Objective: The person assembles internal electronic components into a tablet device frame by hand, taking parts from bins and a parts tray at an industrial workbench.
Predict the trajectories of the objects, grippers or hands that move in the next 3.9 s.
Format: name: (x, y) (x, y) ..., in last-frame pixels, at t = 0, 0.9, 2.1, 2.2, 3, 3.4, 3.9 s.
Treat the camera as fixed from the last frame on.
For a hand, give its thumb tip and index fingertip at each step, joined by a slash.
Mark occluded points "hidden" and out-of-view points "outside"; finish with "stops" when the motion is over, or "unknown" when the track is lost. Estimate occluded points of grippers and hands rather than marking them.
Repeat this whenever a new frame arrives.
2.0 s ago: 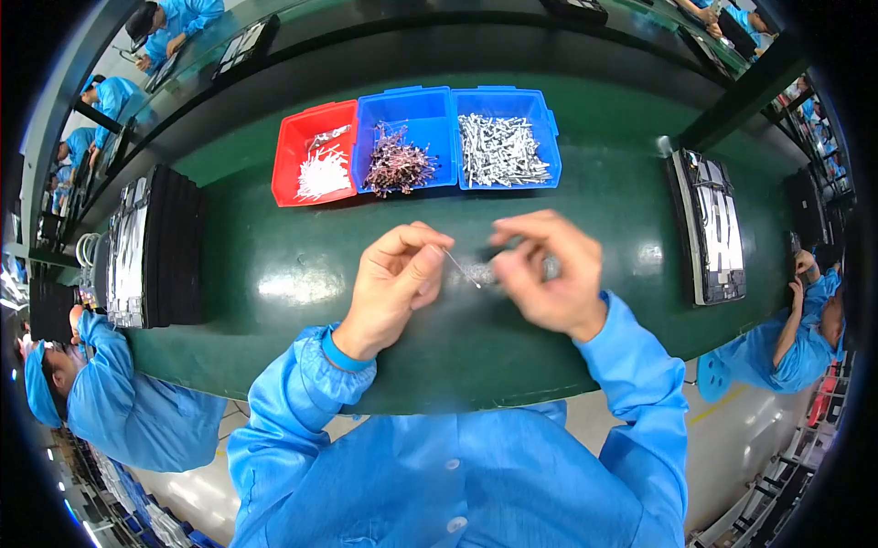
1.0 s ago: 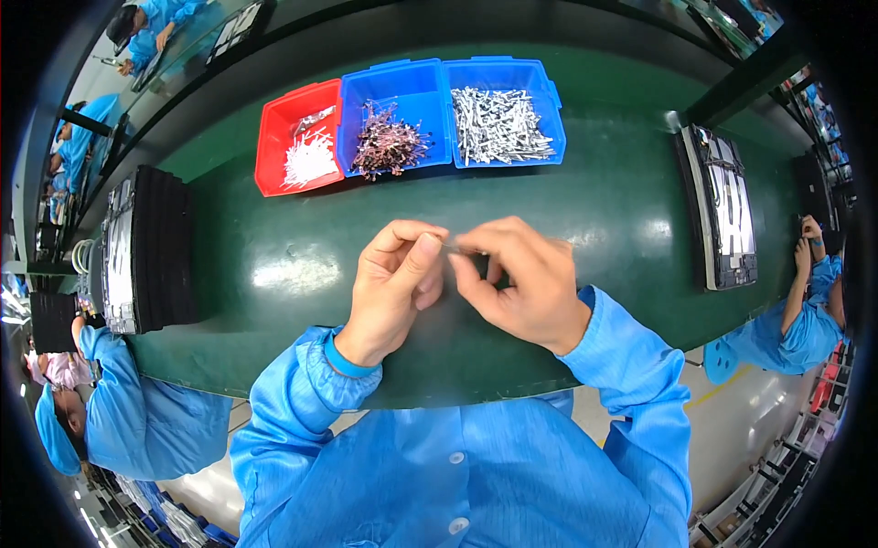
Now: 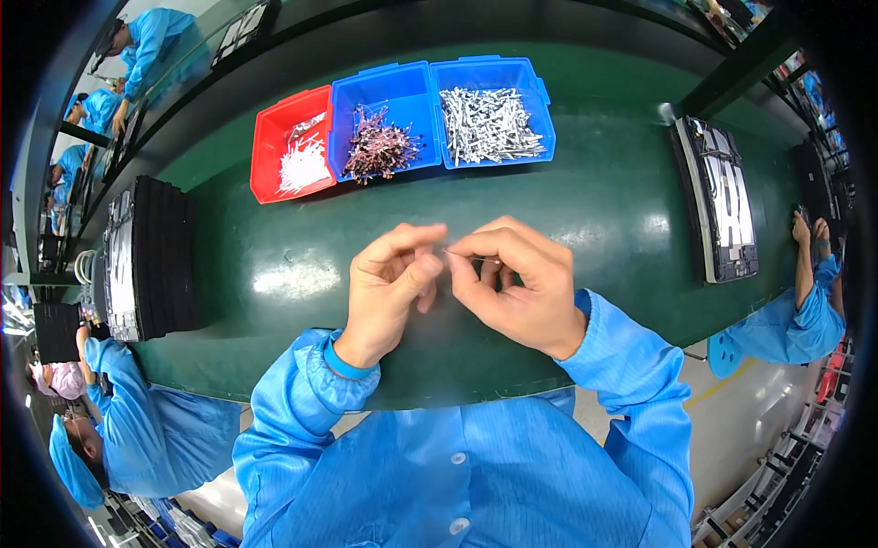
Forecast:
left hand: (431, 256)/(442, 238) (430, 252)/(435, 245) (421, 249)/(423, 242) (420, 249)/(421, 241) (418, 238)/(415, 235) (412, 236)/(408, 235) (414, 243)/(410, 241)
right hand: (457, 258)/(458, 251) (457, 261)/(460, 259) (471, 258)/(474, 254) (475, 257)/(478, 253) (598, 102)/(601, 98) (587, 116)/(588, 100) (586, 119)/(588, 102)

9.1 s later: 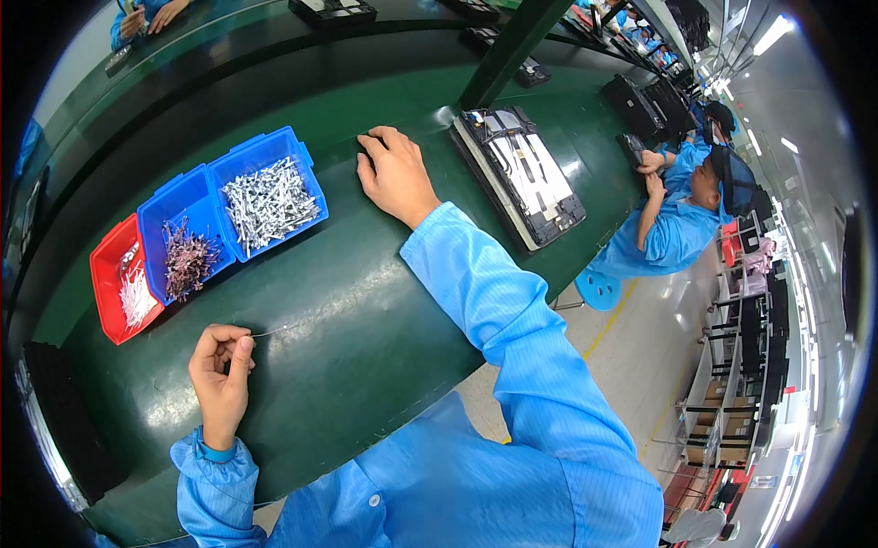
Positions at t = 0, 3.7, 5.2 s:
thin wire with small connector: (265, 334) hidden (281, 325)
open black tablet assembly: (508, 56) (508, 56) (383, 109)
right hand: (364, 158)/(363, 141) (365, 157)/(365, 140) (404, 127)/(373, 160)

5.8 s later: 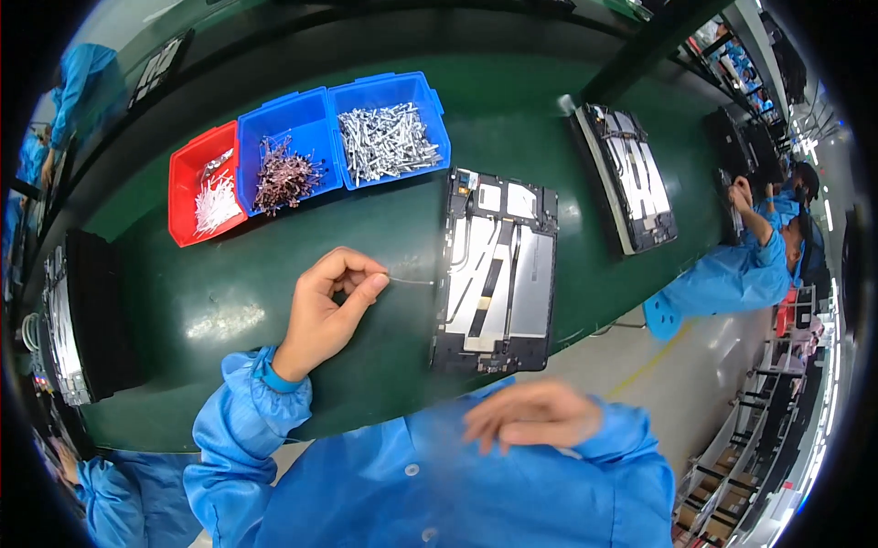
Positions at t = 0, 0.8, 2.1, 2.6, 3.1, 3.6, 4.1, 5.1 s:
thin wire with small connector: (409, 281) (391, 285) (451, 314) (367, 329) (339, 322) (348, 289) (337, 294) (334, 296)
open black tablet assembly: (497, 271) (497, 271) (457, 296) (406, 321) stops
left hand: (378, 279)/(376, 275) (367, 287)/(365, 282) (437, 324)/(435, 316) (355, 340)/(350, 331) (328, 326)/(322, 320) (325, 307)/(314, 279) (326, 296)/(322, 296) (325, 301)/(319, 299)
right hand: (516, 404)/(476, 405) (659, 283)/(765, 142) (491, 237)/(512, 210) (416, 259)/(430, 211) (353, 331)/(345, 321) (364, 296)/(365, 292) (361, 301)/(357, 295) (355, 304)/(354, 298)

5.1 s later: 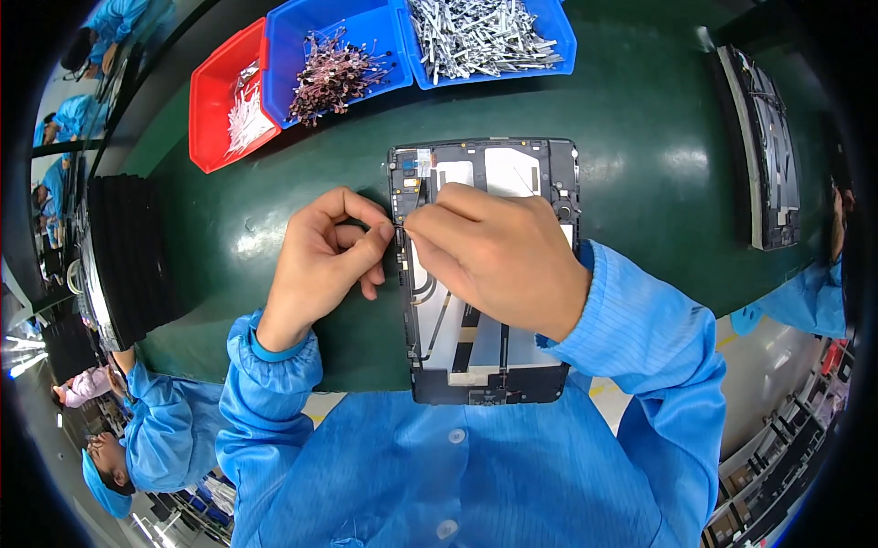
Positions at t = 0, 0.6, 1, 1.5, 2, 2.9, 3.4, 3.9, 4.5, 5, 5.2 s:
thin wire with small connector: (401, 226) (403, 227) (417, 220) (433, 219) hidden hidden (431, 218) (431, 218) (366, 242) hidden hidden
open black tablet assembly: (487, 274) (487, 274) (487, 274) (487, 274) (487, 274) (487, 274) (487, 274) (490, 276) (428, 279) (317, 194) (332, 196)
small white-silver button strip: hidden hidden hidden hidden (438, 158) (406, 219) (453, 200) (532, 244) (532, 248) (312, 509) (314, 464)
left hand: (388, 231)/(381, 227) (387, 233)/(382, 226) (404, 223)/(387, 219) (415, 226)/(404, 213) (420, 209)/(406, 193) (390, 200)/(403, 207) (229, 136)/(231, 131) (408, 328)/(382, 247) (402, 303)/(412, 272) (374, 290)/(356, 283) (376, 287)/(347, 259)
right hand: (428, 242)/(427, 234) (433, 241)/(430, 233) (444, 231)/(454, 226) (464, 88)/(458, 67) (464, 144)/(458, 132) (424, 229)/(415, 217) (458, 206)/(467, 201) (534, 248)/(540, 243) (545, 256)/(549, 242) (327, 516)/(346, 508) (326, 459)/(336, 453)

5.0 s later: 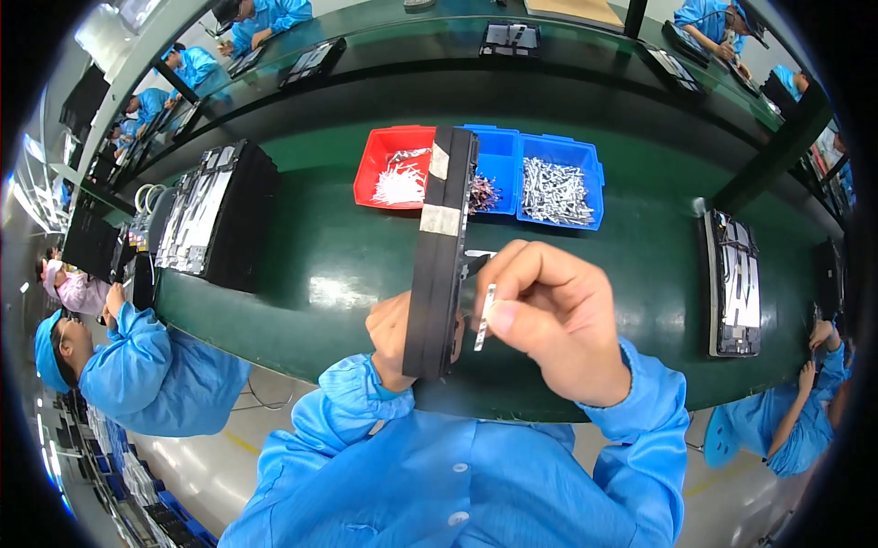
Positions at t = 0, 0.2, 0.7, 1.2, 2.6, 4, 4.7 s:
open black tablet assembly: (440, 253) (447, 259) (453, 260) (456, 260) (462, 261) (452, 268) (495, 313)
small white-silver button strip: (484, 316) (474, 318) (476, 318) (477, 321) (483, 321) (461, 328) hidden
left hand: (450, 323)/(447, 310) (451, 323)/(444, 296) (451, 321)/(445, 288) (454, 318)/(443, 275) (460, 311)/(446, 266) (446, 321)/(439, 296) (468, 307)/(478, 288)
right hand: (496, 313)/(503, 313) (484, 312)/(491, 310) (486, 314)/(489, 308) (485, 316)/(490, 313) (487, 322)/(496, 319) (501, 361)/(514, 279) (555, 318)/(547, 292)

